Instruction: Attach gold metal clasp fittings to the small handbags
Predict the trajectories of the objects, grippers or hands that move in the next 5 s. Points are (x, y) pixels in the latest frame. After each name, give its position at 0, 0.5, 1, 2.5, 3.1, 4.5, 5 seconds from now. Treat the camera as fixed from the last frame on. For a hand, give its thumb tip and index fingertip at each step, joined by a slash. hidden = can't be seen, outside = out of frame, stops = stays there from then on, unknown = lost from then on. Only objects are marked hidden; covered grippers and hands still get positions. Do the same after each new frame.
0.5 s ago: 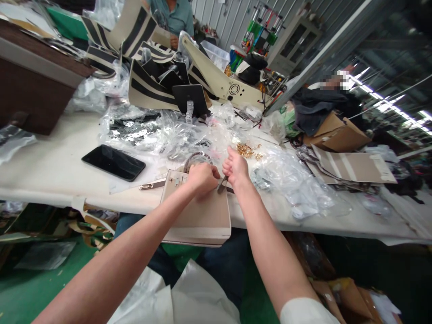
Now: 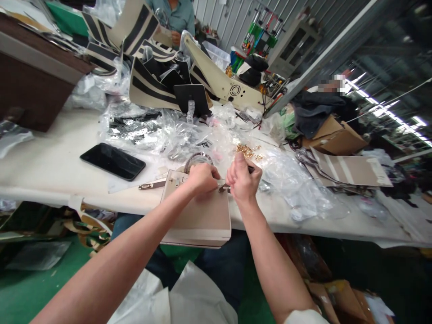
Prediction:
dark metal hand tool: (236, 178) (237, 171) (230, 169) (245, 184) (243, 181) stops
long beige tape strip: (76, 203) (76, 203) (76, 203) (76, 203) (76, 203) (83, 227) (75, 222)
left hand: (214, 185)/(219, 180) (213, 185)/(219, 181) (213, 185)/(219, 182) (212, 183)/(219, 179) (174, 182)/(172, 170) (71, 230)/(66, 225) (67, 222)/(66, 216)
right hand: (243, 153)/(241, 178) (243, 133)/(244, 161) (227, 136)/(233, 163) (238, 156)/(242, 165) (226, 185)/(224, 178) (245, 186)/(246, 180) (196, 208)/(190, 201)

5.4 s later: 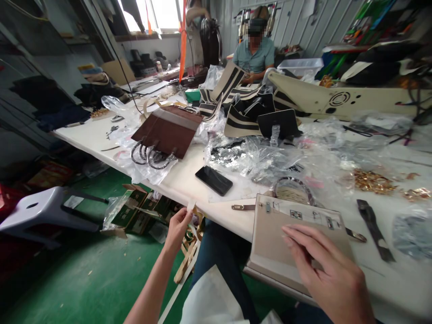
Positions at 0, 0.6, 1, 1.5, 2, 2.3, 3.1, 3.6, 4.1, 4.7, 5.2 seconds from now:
long beige tape strip: (192, 210) (194, 211) (225, 210) (285, 236) (301, 207) (294, 209) (290, 209) (297, 212) (254, 220) (268, 220) (277, 235)
left hand: (192, 210)/(194, 214) (192, 214)/(192, 220) (216, 213)/(208, 230) (274, 236)/(257, 249) (292, 208)/(277, 210) (283, 209)/(274, 210) (285, 210)/(273, 212) (299, 206)/(284, 212) (269, 211)/(254, 224) (282, 231)/(272, 244) (283, 246)/(273, 253)
right hand: (292, 243)/(283, 234) (286, 240)/(278, 234) (289, 234)/(282, 230) (297, 233)/(293, 240) (312, 211)/(316, 194) (304, 212)/(306, 199) (297, 212)/(293, 211) (294, 212)/(294, 220) (292, 224)/(286, 210) (315, 231)/(306, 217) (286, 232)/(285, 239)

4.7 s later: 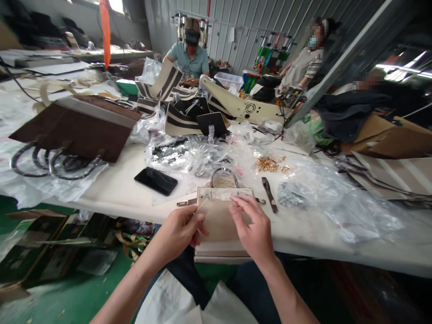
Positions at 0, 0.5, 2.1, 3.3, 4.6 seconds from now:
small beige handbag: (223, 223) (223, 223) (227, 220) (213, 223) (216, 222)
dark metal hand tool: (269, 194) (269, 194) hidden (206, 187) (201, 185)
long beige tape strip: (198, 208) (208, 218) (190, 189) (200, 186) (201, 184)
left hand: (210, 214)/(206, 227) (213, 226)/(208, 235) (204, 196)/(197, 195) (202, 198)/(199, 197) (206, 199)/(202, 194)
right hand: (233, 206)/(228, 197) (215, 213)/(214, 220) unknown

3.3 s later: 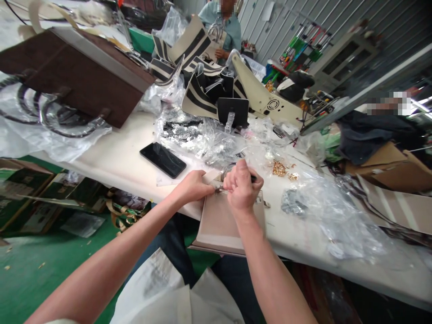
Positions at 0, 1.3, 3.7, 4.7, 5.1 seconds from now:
small beige handbag: (226, 221) (226, 218) (225, 223) (238, 223) (241, 223)
dark metal hand tool: (238, 184) (224, 179) (233, 184) (278, 201) (278, 201)
long beige tape strip: (213, 176) (213, 174) (206, 175) (205, 173) (211, 202)
left hand: (214, 190)/(209, 188) (216, 192)/(211, 184) (212, 189)/(208, 188) (221, 187)/(212, 183) (229, 218)/(218, 190)
right hand: (241, 160)/(238, 187) (230, 139)/(234, 165) (238, 155)/(232, 183) (271, 189)/(267, 184) (238, 203)/(236, 189)

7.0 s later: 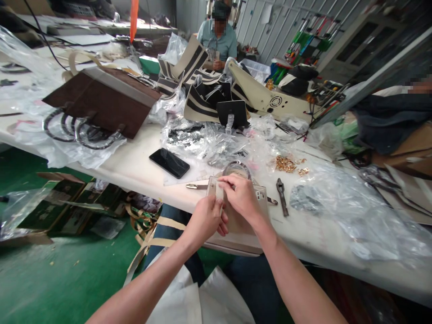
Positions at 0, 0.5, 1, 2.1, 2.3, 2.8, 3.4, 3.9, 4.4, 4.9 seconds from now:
long beige tape strip: (219, 193) (218, 193) (217, 194) (217, 195) (218, 195) (221, 199) (210, 209) (241, 211) (260, 223) (263, 217)
left hand: (229, 195)/(225, 208) (228, 196)/(223, 208) (226, 195)/(225, 207) (224, 200)/(227, 211) (224, 201)/(226, 213) (227, 209)/(226, 221) (217, 214)/(213, 229) (252, 222)/(244, 235) (269, 234)/(257, 243) (270, 227)/(266, 242)
right hand: (222, 183)/(217, 182) (223, 183)/(218, 181) (222, 185)/(219, 184) (220, 187)/(218, 195) (220, 186)/(218, 195) (220, 188)/(223, 197) (220, 202)/(214, 190) (264, 206)/(258, 197) (269, 212)/(264, 216) (270, 210)/(267, 215)

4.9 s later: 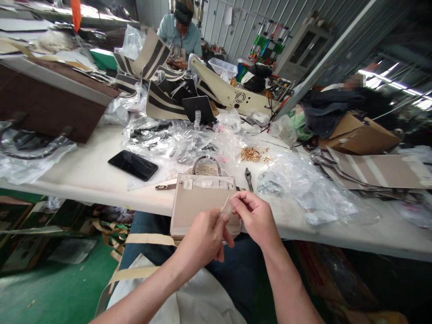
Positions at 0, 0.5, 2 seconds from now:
long beige tape strip: (227, 206) (229, 194) (229, 195)
left hand: (232, 214)/(231, 228) (236, 207)/(239, 210) (236, 205)/(239, 209)
right hand: (232, 198)/(232, 203) (233, 182)/(232, 186) (231, 183)/(227, 181)

